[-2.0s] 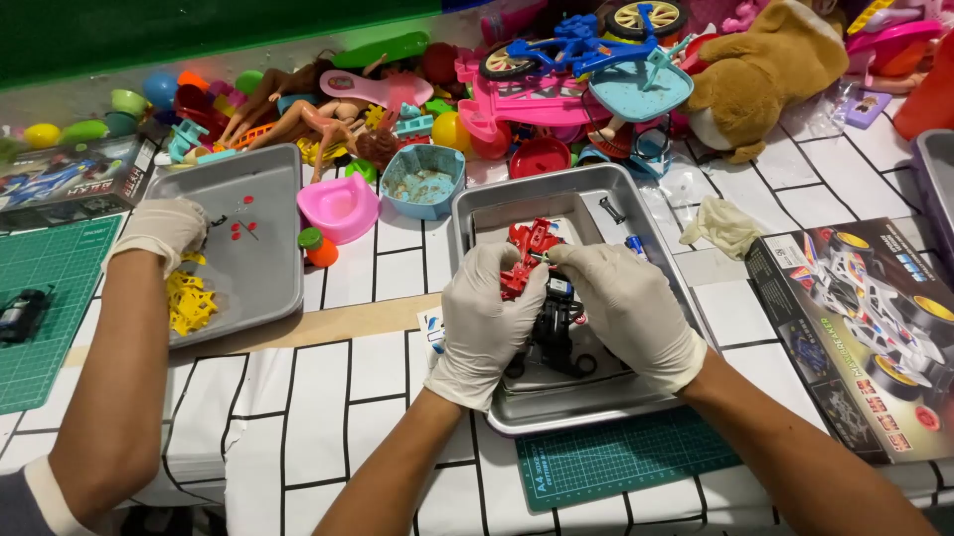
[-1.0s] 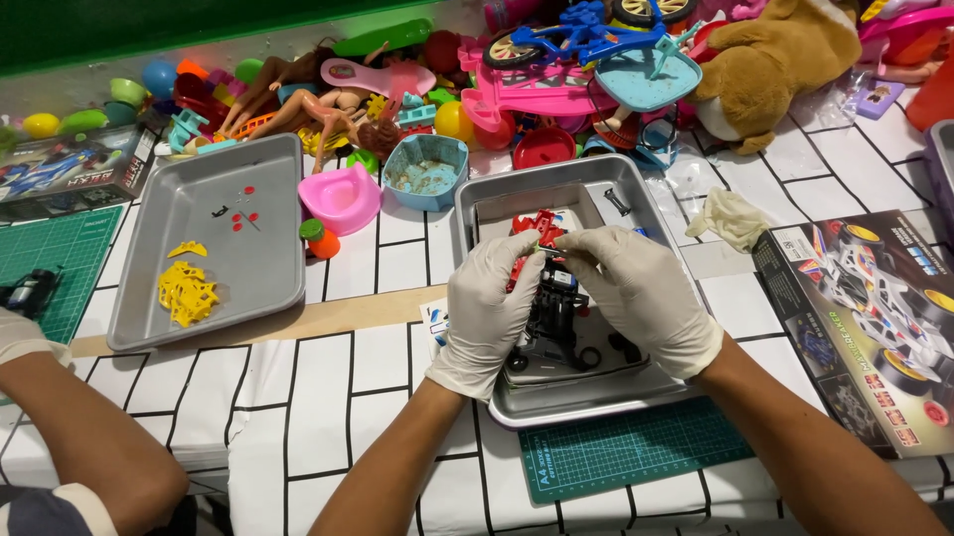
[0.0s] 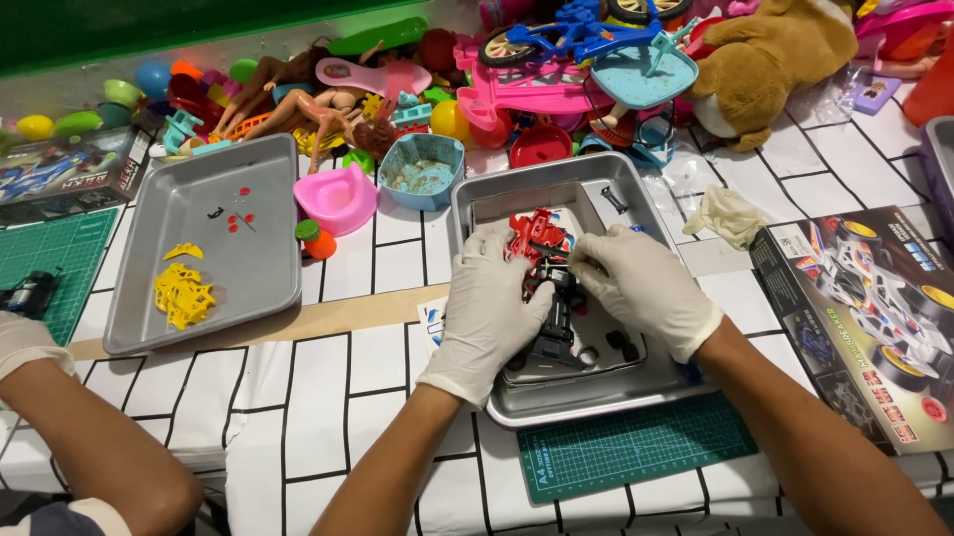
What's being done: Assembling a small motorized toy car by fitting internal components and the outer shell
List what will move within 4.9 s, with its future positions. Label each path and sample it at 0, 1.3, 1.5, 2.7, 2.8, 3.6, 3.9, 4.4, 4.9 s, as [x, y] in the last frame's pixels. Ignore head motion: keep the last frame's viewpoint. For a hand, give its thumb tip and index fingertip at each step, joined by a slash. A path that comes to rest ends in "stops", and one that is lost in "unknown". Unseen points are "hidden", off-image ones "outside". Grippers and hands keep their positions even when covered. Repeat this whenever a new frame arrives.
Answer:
black toy car chassis with motor: [553, 313] [546, 284] [547, 283] [543, 280] [543, 279] [541, 271] [547, 274] [564, 284] [570, 282]
thin metal axle: [563, 259] [555, 239] [555, 238] [549, 236] [549, 232] [545, 227] [551, 231] stops
left hand: [547, 286]/[527, 272] [537, 259]/[528, 220] [542, 259]/[530, 219] [543, 255]/[537, 213] [539, 253]/[531, 212] [531, 249]/[520, 213] [535, 251]/[524, 216] [534, 250]/[531, 239] [528, 257]/[529, 253]
right hand: [574, 272]/[573, 265] [572, 238]/[569, 235] [571, 236]/[569, 234] [595, 236]/[565, 238] [582, 235]/[570, 230] [576, 233]/[585, 226] [579, 234]/[596, 220] [580, 234]/[593, 225] [581, 227]/[575, 209]

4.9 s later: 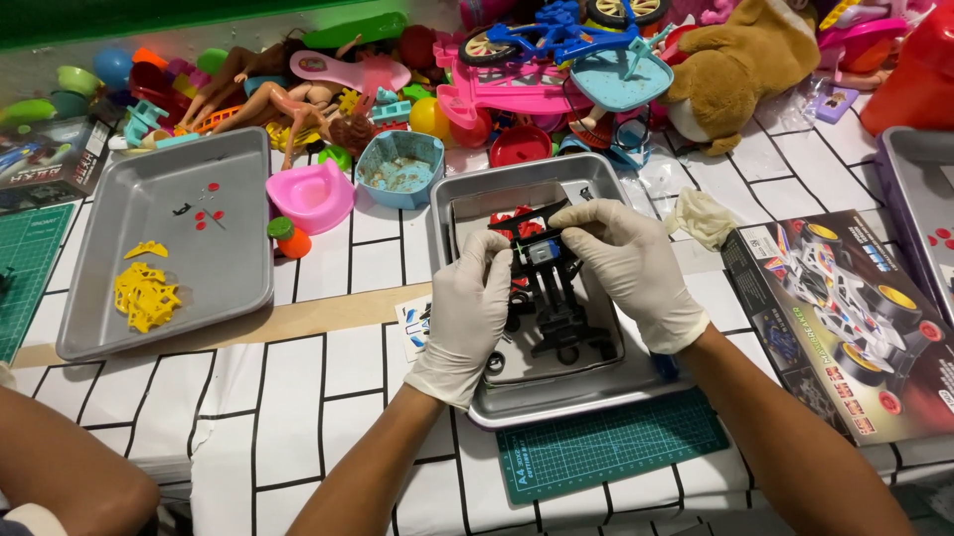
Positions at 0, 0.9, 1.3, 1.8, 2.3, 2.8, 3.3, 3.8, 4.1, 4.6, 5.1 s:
black toy car chassis with motor: [549, 283] [514, 275] [516, 280] [516, 280] [516, 281] [520, 284] [512, 264] [535, 251] [543, 262] [463, 191] [463, 205]
thin metal axle: [534, 238] [511, 231] [516, 235] [520, 235] [518, 237] [522, 238] [504, 219] hidden hidden hidden hidden
small black toy wheel: [593, 339] [593, 339] [593, 339] [593, 339] [593, 339] [593, 339] [593, 339] [593, 339] [593, 339] [593, 339] [576, 315]
left hand: [507, 257]/[508, 254] [480, 236]/[481, 233] [481, 235]/[481, 234] [482, 235]/[482, 234] [479, 233]/[482, 236] [489, 237]/[488, 242] [472, 232]/[472, 230] [479, 231]/[485, 206] [506, 243]/[511, 205] [449, 217]/[423, 201] [466, 248]/[453, 200]
right hand: [560, 228]/[554, 210] [568, 255]/[560, 241] [562, 248]/[548, 238] [553, 240]/[546, 216] [548, 245]/[548, 221] [548, 248]/[550, 225] [544, 258]/[552, 216] [560, 235]/[559, 202] [562, 240]/[555, 217] [565, 317]/[573, 304] [568, 292]/[558, 273]

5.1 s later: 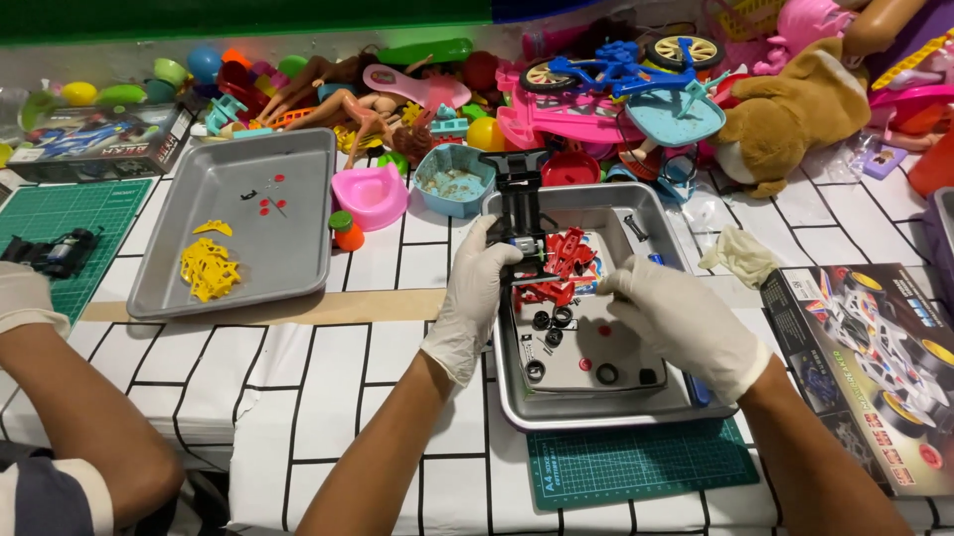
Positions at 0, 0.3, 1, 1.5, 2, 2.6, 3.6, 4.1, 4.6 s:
black toy car chassis with motor: [520, 216] [541, 226] [557, 238] [557, 238] [514, 214] [533, 224] [551, 235] [553, 230] [504, 210]
small black toy wheel: [622, 329] [613, 313] [592, 274] [589, 275] [565, 319] [598, 277] [580, 275] [586, 270] [552, 236]
black toy wheel with ring tire: [607, 374] [607, 374] [607, 374] [607, 374] [607, 374] [607, 374] [607, 374] [607, 374] [612, 330]
left hand: [519, 256]/[510, 211] [538, 262]/[535, 222] [557, 264]/[542, 231] [564, 267]/[551, 234] [526, 242]/[514, 215] [536, 251]/[524, 223] [559, 265]/[541, 234] [558, 260]/[542, 227] [535, 235]/[508, 211]
right hand: [613, 310]/[604, 290] [597, 300]/[585, 281] [591, 283]/[586, 264] [585, 283]/[590, 268] [574, 329]/[567, 317] [595, 296]/[584, 268] [576, 291]/[582, 266] [586, 290]/[611, 249] [603, 372]/[601, 342]

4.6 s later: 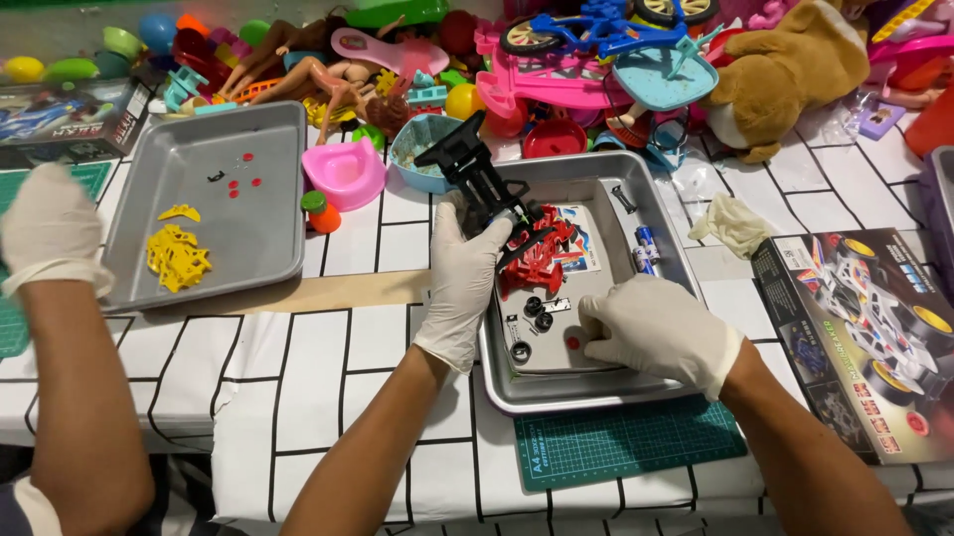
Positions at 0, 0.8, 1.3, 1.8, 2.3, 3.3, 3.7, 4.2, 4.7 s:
black toy car chassis with motor: [483, 186] [575, 288] [549, 276] [547, 284] [547, 285] [552, 285] [557, 279] [566, 263] [571, 257]
small black toy wheel: [532, 213] hidden hidden [516, 238] [514, 236] [521, 247] [523, 241] [535, 223] [545, 212]
black toy wheel with ring tire: [598, 308] [607, 224] [602, 234] [590, 233] [584, 237] [585, 241] [590, 236] [604, 226] [610, 226]
left hand: [516, 212]/[487, 188] [532, 215]/[567, 212] [542, 224]/[533, 210] [564, 237]/[537, 213] [585, 249]/[564, 228] [584, 250]/[559, 223] [581, 258]/[551, 224] [571, 239]/[543, 198] [569, 254]/[547, 207]
right hand: [591, 351]/[589, 320] [620, 222]/[605, 201] [589, 251]/[599, 214] [583, 249]/[594, 215] [577, 251]/[589, 224] [586, 247]/[601, 214] [589, 237]/[594, 219] [601, 225]/[606, 196] [602, 220]/[624, 195]

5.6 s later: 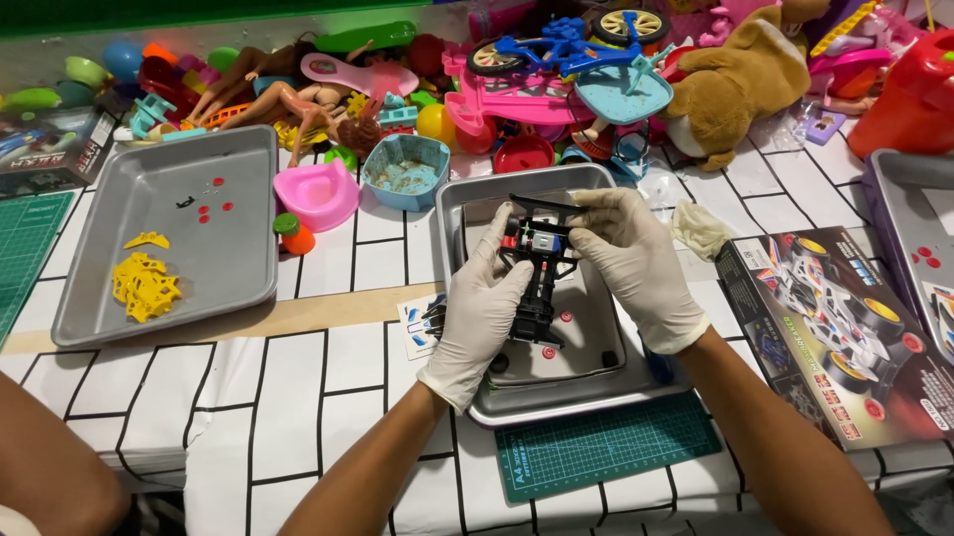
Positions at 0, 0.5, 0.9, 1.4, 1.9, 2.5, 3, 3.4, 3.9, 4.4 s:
black toy car chassis with motor: [538, 272] [539, 271] [538, 270] [537, 269] [530, 264] [541, 254] [514, 235] [570, 281] [491, 246] [476, 238]
small black toy wheel: [511, 232] [510, 230] [510, 229] [511, 229] [499, 226] [502, 225] [465, 247] [581, 337] [529, 278] [513, 275]
black toy wheel with ring tire: [574, 240] [578, 238] [572, 236] [573, 235] [562, 228] [562, 207] [496, 195] [522, 313] hidden hidden
left hand: [529, 272]/[507, 214] [531, 267]/[497, 203] [531, 267]/[492, 202] [533, 266]/[495, 202] [519, 258]/[476, 198] [540, 251]/[513, 206] [499, 237]/[491, 217] [511, 253]/[538, 239] [489, 236]/[477, 207] [471, 231]/[458, 202]
right hand: [567, 232]/[584, 194] [568, 233]/[584, 185] [573, 233]/[584, 174] [579, 227]/[582, 180] [568, 239]/[575, 187] [553, 256]/[563, 192] [557, 256]/[562, 195] [576, 229]/[592, 176] [555, 256]/[552, 238] [534, 325]/[525, 305]

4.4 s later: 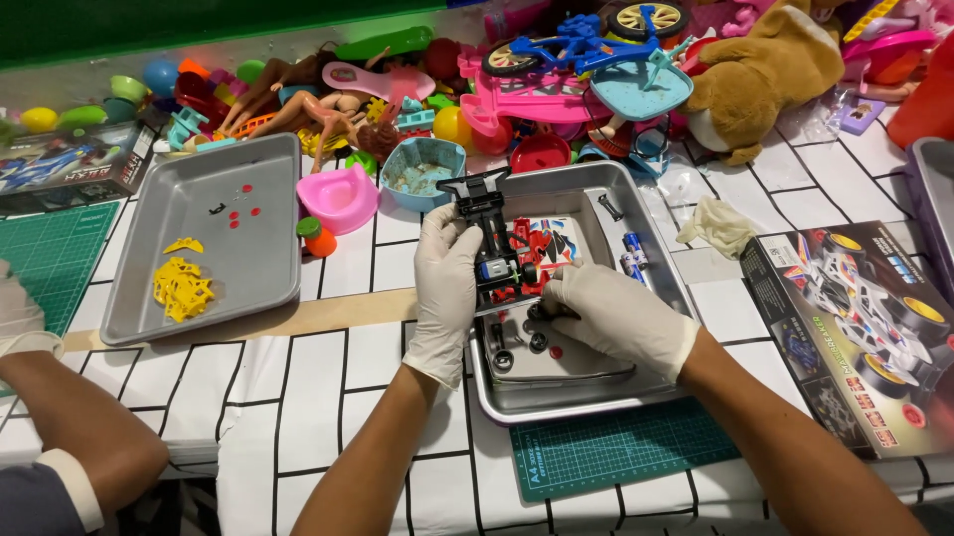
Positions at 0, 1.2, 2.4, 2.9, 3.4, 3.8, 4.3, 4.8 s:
black toy car chassis with motor: [492, 238] [488, 236] [496, 239] [498, 251] [458, 228] [463, 233] stops
small black toy wheel: [529, 274] [526, 272] [532, 275] [531, 283] [504, 254] [508, 260] stops
small black toy wheel: [540, 311] [586, 248] stops
small black toy wheel: [538, 341] [538, 341] [538, 341] [538, 341] [538, 341] [538, 341] [538, 341] [532, 310]
thin metal axle: hidden hidden hidden hidden hidden hidden [558, 263] [561, 307]
left hand: [487, 231]/[474, 203] [481, 228]/[470, 200] [483, 233]/[474, 205] [492, 224]/[487, 212] [454, 207]/[437, 180] [459, 212]/[443, 181] [460, 214]/[446, 183] [459, 219]/[450, 192]
right hand: [553, 324]/[543, 304] [579, 320]/[582, 308] [561, 304]/[554, 295] [538, 320]/[530, 310] [522, 356]/[513, 348] [549, 337]/[537, 322] [583, 272]/[562, 266] [562, 306]/[555, 301]

